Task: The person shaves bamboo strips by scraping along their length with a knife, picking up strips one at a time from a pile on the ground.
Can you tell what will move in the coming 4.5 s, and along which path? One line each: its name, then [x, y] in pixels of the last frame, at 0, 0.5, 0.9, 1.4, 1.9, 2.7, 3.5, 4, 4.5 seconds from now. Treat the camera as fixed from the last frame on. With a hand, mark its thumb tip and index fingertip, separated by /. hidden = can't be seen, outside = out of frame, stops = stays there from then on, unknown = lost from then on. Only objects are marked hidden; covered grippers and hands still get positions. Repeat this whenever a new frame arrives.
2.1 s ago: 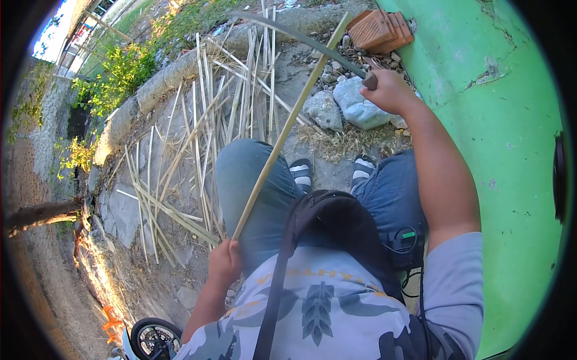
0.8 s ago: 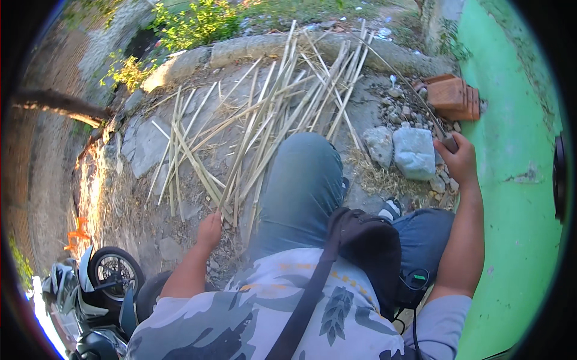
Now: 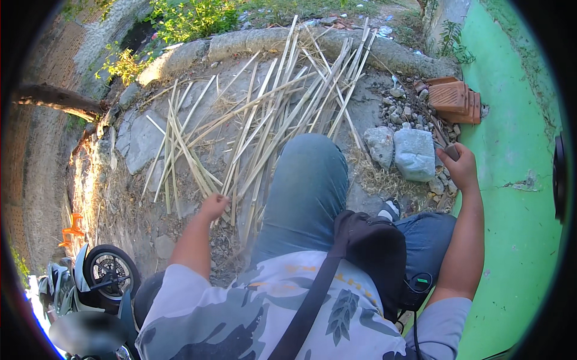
long curved knife: [418, 97] [362, 51] [344, 45] [345, 45] [344, 46] [430, 76] hidden hidden [546, 205]
bamboo strip: hidden [275, 90] [275, 90] [286, 65] [286, 72] [334, 74] hidden hidden hidden
left hand: [228, 199]/[221, 199] [255, 129]/[247, 128] [266, 106]/[259, 105] [274, 104]/[267, 104] [271, 116]/[266, 115] [285, 166]/[277, 174] unknown
right hand: [438, 152]/[448, 156] [376, 74]/[385, 79] [356, 61]/[364, 64] [355, 58]/[363, 60] [353, 58]/[362, 60] [456, 109]/[464, 113] unknown

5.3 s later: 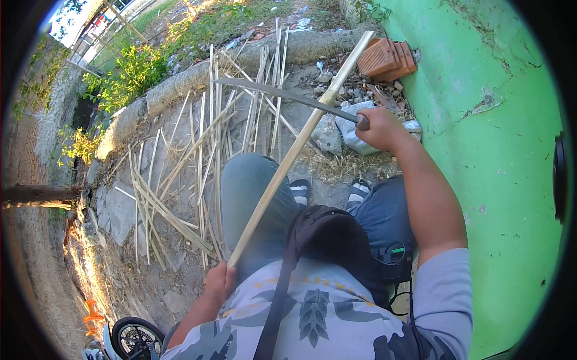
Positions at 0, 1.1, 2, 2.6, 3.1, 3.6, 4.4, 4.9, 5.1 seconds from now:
long curved knife: [296, 97] [288, 93] [328, 54] [337, 71] [328, 106] [326, 66] [310, 77] [324, 70] [308, 96]
bamboo strip: [298, 145] [297, 141] [303, 138] [322, 152] [335, 148] [309, 141] [299, 141] [303, 142] [311, 141]
left hand: [234, 267]/[229, 274] [225, 256]/[221, 262] [228, 260]/[221, 263] [239, 274]/[240, 279] [254, 264]/[247, 275] [242, 247]/[235, 258] [231, 242]/[228, 254] [233, 246]/[231, 256] [237, 247]/[234, 258]
right hand: [358, 129]/[361, 126] [353, 115]/[357, 111] [372, 106]/[376, 104] [391, 119]/[394, 114] [394, 128]/[394, 122] [371, 112]/[372, 109] [358, 116]/[360, 113] [367, 115]/[370, 112] [373, 116]/[376, 112]

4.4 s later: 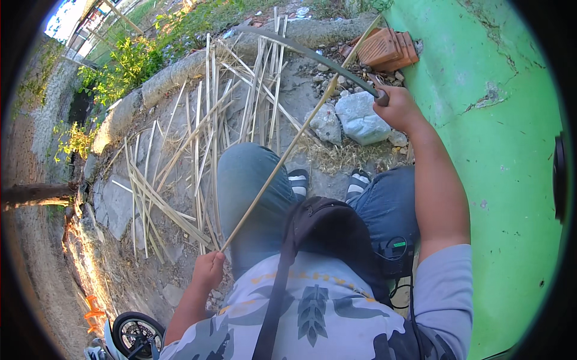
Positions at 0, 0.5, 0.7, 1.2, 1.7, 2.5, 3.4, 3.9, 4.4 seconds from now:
long curved knife: [316, 56] [332, 49] [313, 78] [304, 87] [279, 122] [261, 149] [293, 103] [295, 90] [304, 100]
bamboo strip: [300, 132] [305, 134] [315, 133] [314, 122] [302, 132] [298, 144] [304, 145] [298, 136] [312, 144]
left hand: [222, 253]/[221, 264] [226, 257]/[224, 267] [230, 259]/[228, 269] [231, 265]/[233, 279] [235, 253]/[235, 266] [228, 268]/[227, 278] [235, 271]/[232, 280] [232, 258]/[229, 268] [244, 261]/[238, 270]
right hand: [374, 104]/[376, 101] [384, 104]/[387, 101] [392, 106]/[395, 101] [390, 115]/[392, 109] [357, 134]/[355, 129] [343, 147]/[345, 145] [366, 143]/[366, 137] [366, 129]/[367, 125] [373, 131]/[375, 127]

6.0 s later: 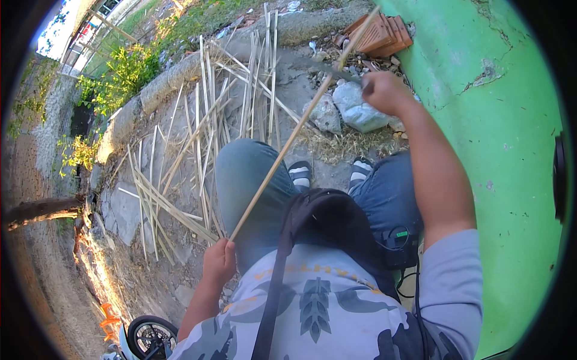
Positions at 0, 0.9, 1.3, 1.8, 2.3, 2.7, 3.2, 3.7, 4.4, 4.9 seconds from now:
long curved knife: [320, 68] [310, 52] [297, 66] [334, 33] [367, 9] [328, 27] [293, 88] [309, 57] [298, 60] [328, 43]
bamboo strip: [301, 122] [301, 123] [308, 122] [313, 119] [320, 117] [312, 114] [298, 149] [293, 148] [302, 144] [304, 148]
left hand: [233, 245]/[229, 256] [225, 255]/[223, 264] [231, 259]/[229, 268] [235, 257]/[233, 265] [234, 263]/[234, 272] [222, 270]/[223, 280] [214, 291]/[214, 299] [212, 280]/[212, 289] [214, 289]/[213, 297] [217, 294]/[215, 302]
right hand: [361, 100]/[363, 97] [371, 92]/[371, 85] [381, 97]/[382, 92] [393, 90]/[395, 83] [412, 78]/[412, 73] [410, 82]/[409, 73] [379, 104]/[379, 98] [370, 98]/[370, 93] [389, 90]/[387, 84] [404, 85]/[408, 79]

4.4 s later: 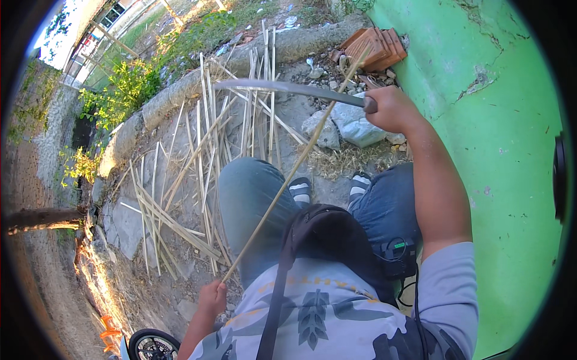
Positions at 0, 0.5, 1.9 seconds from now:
long curved knife: [298, 88] [321, 74] [303, 87]
left hand: [224, 282]/[222, 291] [226, 287]/[224, 295] [233, 275]/[231, 284]
right hand: [371, 111]/[371, 106] [383, 107]/[387, 101] [369, 114]/[371, 111]

